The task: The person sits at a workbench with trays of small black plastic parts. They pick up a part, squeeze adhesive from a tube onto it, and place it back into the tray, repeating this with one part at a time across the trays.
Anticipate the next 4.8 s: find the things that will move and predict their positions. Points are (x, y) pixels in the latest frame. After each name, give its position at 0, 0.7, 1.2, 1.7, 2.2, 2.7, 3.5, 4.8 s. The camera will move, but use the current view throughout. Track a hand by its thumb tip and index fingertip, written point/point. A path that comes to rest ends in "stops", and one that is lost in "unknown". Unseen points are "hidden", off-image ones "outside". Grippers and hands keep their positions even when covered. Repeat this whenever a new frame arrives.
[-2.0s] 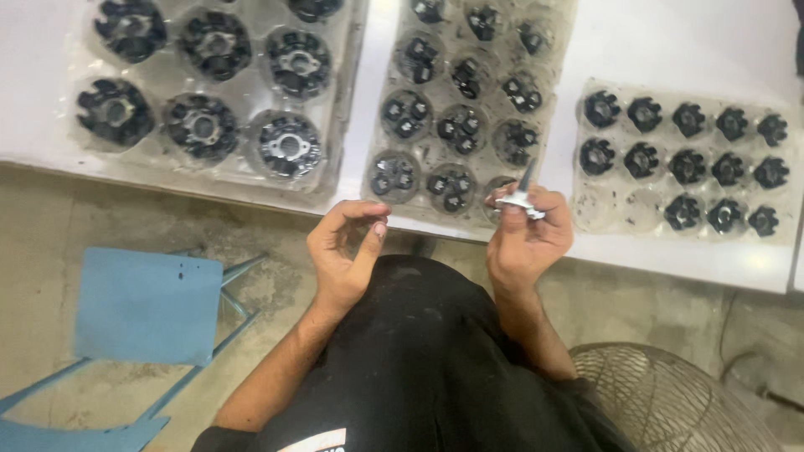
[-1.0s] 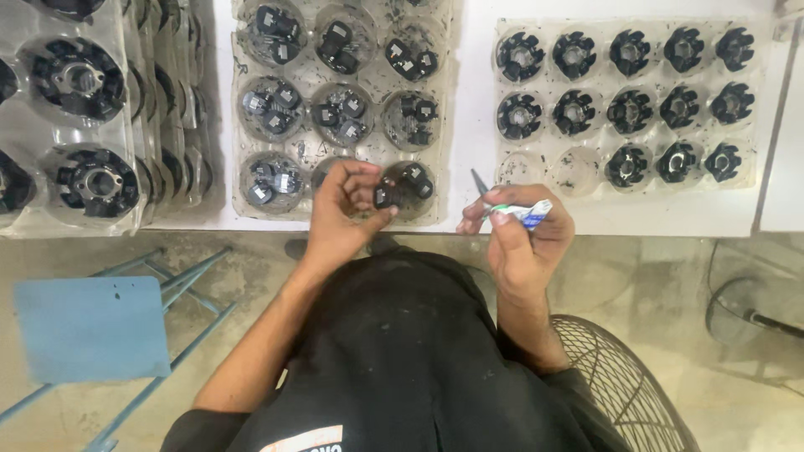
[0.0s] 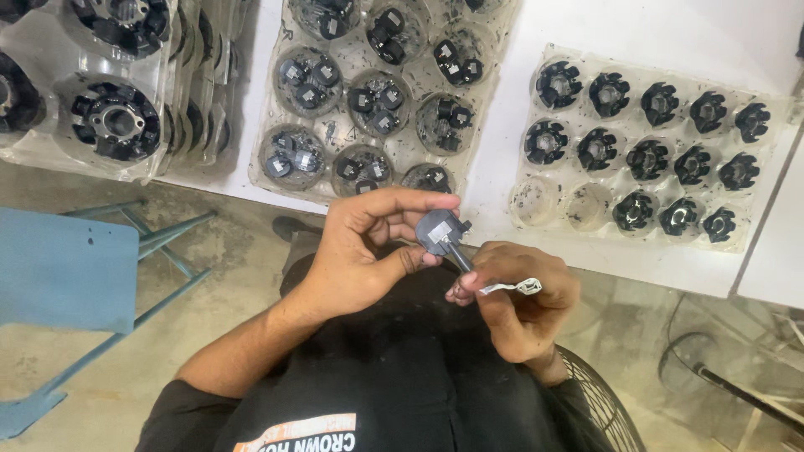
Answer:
crumpled adhesive tube: (492, 284) (497, 292) (488, 290) (515, 279) (517, 288) (502, 256) (497, 230) (484, 274)
small black plastic part: (441, 231) (443, 227) (444, 232) (436, 233) (429, 236) (424, 228) (413, 217) (429, 252)
left hand: (430, 247)/(446, 198) (435, 249)/(448, 196) (440, 254)/(454, 202) (432, 252)/(446, 202) (415, 252)/(433, 209) (407, 238)/(433, 210) (401, 227)/(425, 197) (412, 259)/(445, 234)
right hand: (487, 282)/(473, 278) (486, 282)/(475, 287) (482, 284)/(467, 287) (505, 280)/(497, 266) (496, 291)/(510, 270) (543, 286)/(502, 229) (502, 225)/(520, 223) (479, 268)/(465, 270)

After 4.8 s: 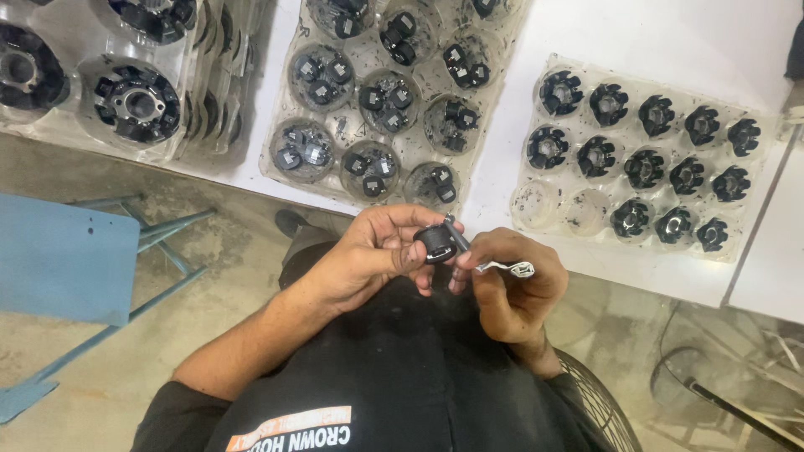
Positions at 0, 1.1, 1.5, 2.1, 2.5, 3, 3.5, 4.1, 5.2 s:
crumpled adhesive tube: (490, 264) (489, 268) (481, 273) (523, 251) (534, 251) (532, 249) (527, 245) (493, 203) (3, 210)
small black plastic part: (436, 242) (437, 233) (426, 232) (418, 201) (403, 186) (408, 193) (408, 194) (421, 191) hidden
left hand: (420, 248)/(452, 227) (419, 232)/(453, 221) (396, 233)/(450, 224) (413, 217)/(415, 183) (408, 200)/(405, 170) (411, 204)/(401, 183) (412, 208)/(401, 186) (432, 203)/(421, 186) outside
right hand: (485, 258)/(471, 260) (482, 259)/(468, 258) (473, 266)/(461, 264) (514, 248)/(503, 242) (529, 249)/(520, 243) (523, 246)/(516, 240) (518, 241)/(510, 235) (481, 200)/(476, 181) (48, 226)/(21, 197)

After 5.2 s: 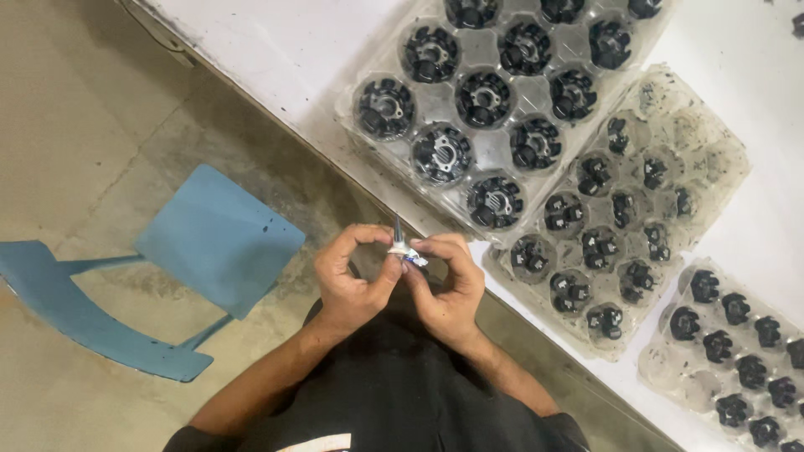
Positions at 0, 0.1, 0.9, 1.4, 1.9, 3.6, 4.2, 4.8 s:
crumpled adhesive tube: (404, 250) (397, 239) (240, 167) (204, 107) (193, 97) hidden hidden hidden
left hand: (395, 253)/(386, 239) (391, 243)/(382, 227) (245, 160)/(235, 158) (208, 104)/(197, 101) (200, 85)/(195, 89) unknown
right hand: (408, 267)/(420, 247) (400, 253)/(415, 233) (404, 137)/(409, 123) (283, 57)/(286, 51) (237, 77)/(235, 69) (261, 85)/(264, 76) (251, 92)/(253, 83) (222, 79)/(229, 61)

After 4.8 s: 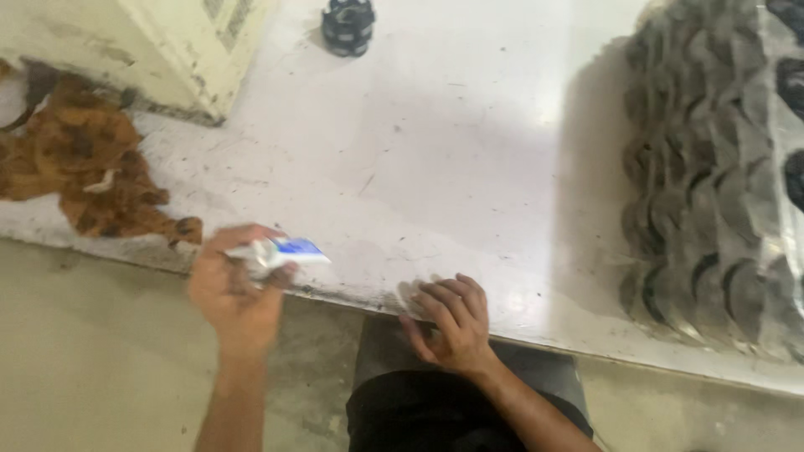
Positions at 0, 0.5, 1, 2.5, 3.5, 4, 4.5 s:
full white and blue adhesive tube: (281, 254) (568, 339) outside outside outside outside outside
left hand: (289, 259)/(254, 237) (599, 361)/(565, 304) outside outside outside outside outside
right hand: (406, 313)/(419, 291) (558, 372)/(587, 340) outside outside outside outside outside

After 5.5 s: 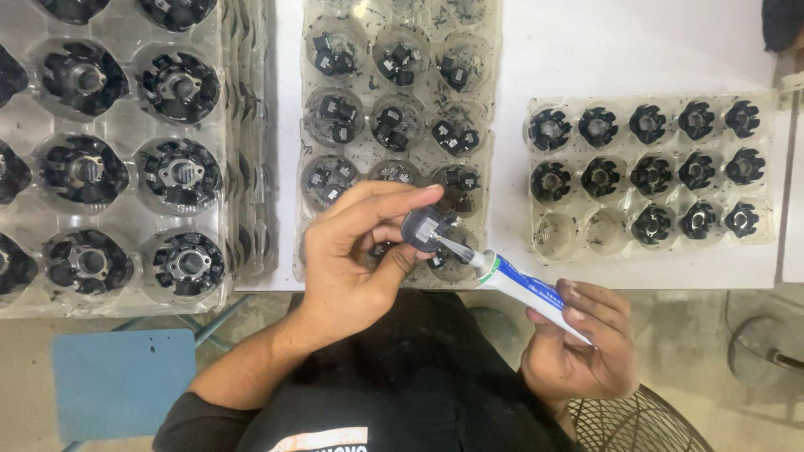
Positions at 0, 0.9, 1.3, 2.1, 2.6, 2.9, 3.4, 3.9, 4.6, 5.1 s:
full white and blue adhesive tube: (524, 288) (525, 286) (525, 289) (543, 286) (529, 282) (524, 281) (549, 285) (601, 327) (609, 332) (591, 316)
small black plastic part: (427, 229) (432, 220) (430, 218) (441, 227) (443, 232) (441, 234) (442, 221) (449, 241) hidden hidden
left hand: (411, 246)/(432, 195) (420, 240)/(439, 185) (419, 238)/(437, 184) (436, 247)/(448, 202) (433, 251)/(448, 208) (428, 248)/(447, 211) (435, 237)/(448, 200) (434, 243)/(453, 234) (456, 262)/(466, 256) (458, 270)/(455, 239)
right hand: (540, 293)/(574, 312) (556, 288)/(570, 312) (551, 288)/(566, 313) (552, 291)/(586, 309) (540, 290)/(570, 305) (539, 291)/(566, 305) (562, 297)/(593, 310) (613, 345)/(644, 368) (618, 351)/(649, 377) (593, 342)/(632, 348)

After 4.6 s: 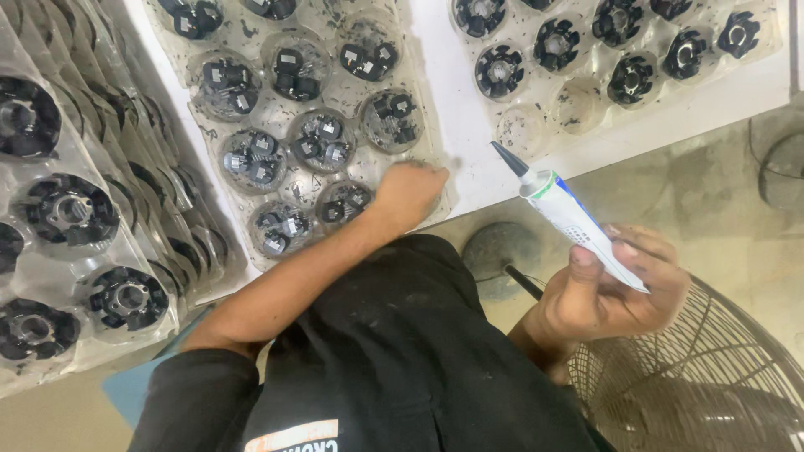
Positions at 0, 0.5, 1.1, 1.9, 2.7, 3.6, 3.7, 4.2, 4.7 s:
full white and blue adhesive tube: (574, 221) (553, 209) (492, 231) (485, 233) (506, 232) (482, 233) (484, 234) (569, 226) (558, 222)
small black plastic part: hidden (397, 186) (338, 200) (338, 192) (367, 197) (357, 207) (354, 207) (426, 197) (425, 189)
left hand: (426, 193)/(434, 183) (406, 206)/(389, 173) (341, 217)/(318, 169) (344, 211)/(322, 155) (372, 226)/(361, 167) (337, 227)/(370, 179) (335, 230)/(367, 182) (423, 206)/(429, 185) (424, 190)/(424, 177)
right hand: (587, 239)/(628, 256) (559, 237)/(605, 230) (517, 225)/(554, 240) (508, 232)/(540, 245) (520, 232)/(558, 249) (504, 240)/(539, 253) (509, 237)/(544, 250) (592, 240)/(631, 260) (580, 238)/(623, 256)

